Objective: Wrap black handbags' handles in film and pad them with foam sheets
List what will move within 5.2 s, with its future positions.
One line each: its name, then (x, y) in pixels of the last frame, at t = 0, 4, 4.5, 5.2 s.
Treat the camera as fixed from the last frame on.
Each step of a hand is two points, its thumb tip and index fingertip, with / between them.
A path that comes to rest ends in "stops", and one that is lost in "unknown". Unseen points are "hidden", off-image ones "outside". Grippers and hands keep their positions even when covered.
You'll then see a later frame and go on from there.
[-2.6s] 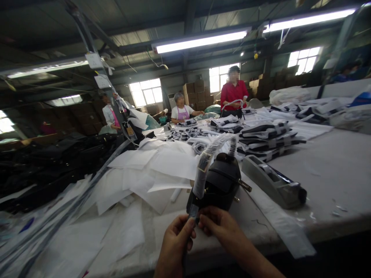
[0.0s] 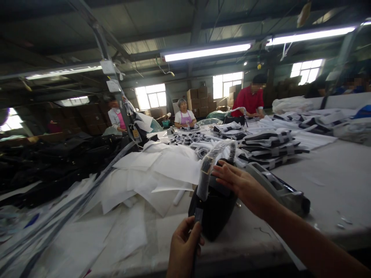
black handbag: (217, 201) (240, 178) (220, 209) (217, 203)
right hand: (223, 165)/(218, 163) (213, 111)/(218, 122) (212, 126)/(217, 128) (207, 241)/(200, 241)

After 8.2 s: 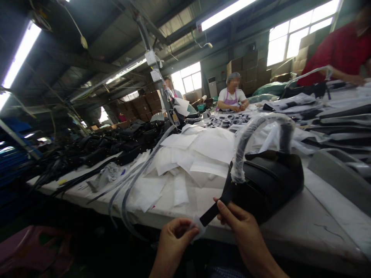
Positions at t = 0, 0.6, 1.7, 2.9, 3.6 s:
black handbag: (268, 185) (267, 188) (266, 185) (257, 181) (259, 183)
small white foam sheet: (197, 228) (205, 231) (216, 218) (219, 205) (222, 200)
left hand: (199, 228)/(195, 226) (204, 226)/(203, 225) (224, 194)/(224, 195) (220, 192)/(221, 192) (218, 209)/(225, 199)
right hand: (218, 203)/(216, 216) (218, 204)/(221, 220) (226, 204)/(221, 198) (219, 186)/(223, 201) (219, 189)/(223, 206)

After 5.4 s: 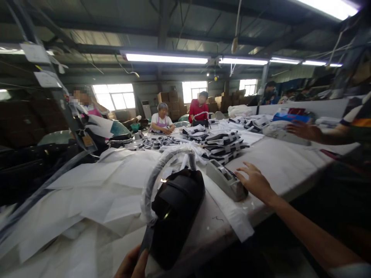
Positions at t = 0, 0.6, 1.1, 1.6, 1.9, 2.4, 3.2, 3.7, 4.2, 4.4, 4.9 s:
black handbag: hidden hidden hidden hidden (181, 204) (181, 207) (186, 210) (184, 208) (185, 211) (184, 208) (183, 207)
small white foam sheet: hidden hidden hidden hidden (143, 256) (149, 252) (152, 255) (154, 253) (150, 258) (148, 254) (148, 253)
piece of clear tape: hidden hidden (242, 185) (184, 248) (147, 246) (150, 252) hidden hidden hidden hidden hidden
right hand: (237, 173)/(235, 172) (236, 171)/(235, 174) (242, 186)/(245, 190) (186, 244)/(187, 256) (145, 244)/(150, 261) (149, 256)/(149, 266) (157, 251)/(153, 258) (164, 260)/(160, 277) (157, 265)/(151, 259) (152, 263)/(145, 259) (152, 259)/(145, 257)

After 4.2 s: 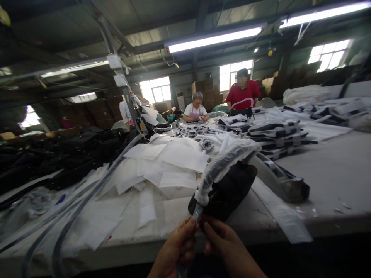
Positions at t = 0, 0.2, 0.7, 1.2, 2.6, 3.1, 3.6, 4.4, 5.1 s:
piece of clear tape: hidden hidden hidden hidden hidden (298, 177) (283, 203) (196, 216) (197, 224)
right hand: (204, 221)/(196, 219) (200, 218)/(192, 217) (201, 216)/(192, 215) (201, 214)/(194, 220) (292, 173)/(292, 177) (302, 173)/(297, 178) (285, 200)/(286, 207) (196, 213)/(201, 231) (199, 219)/(196, 222)

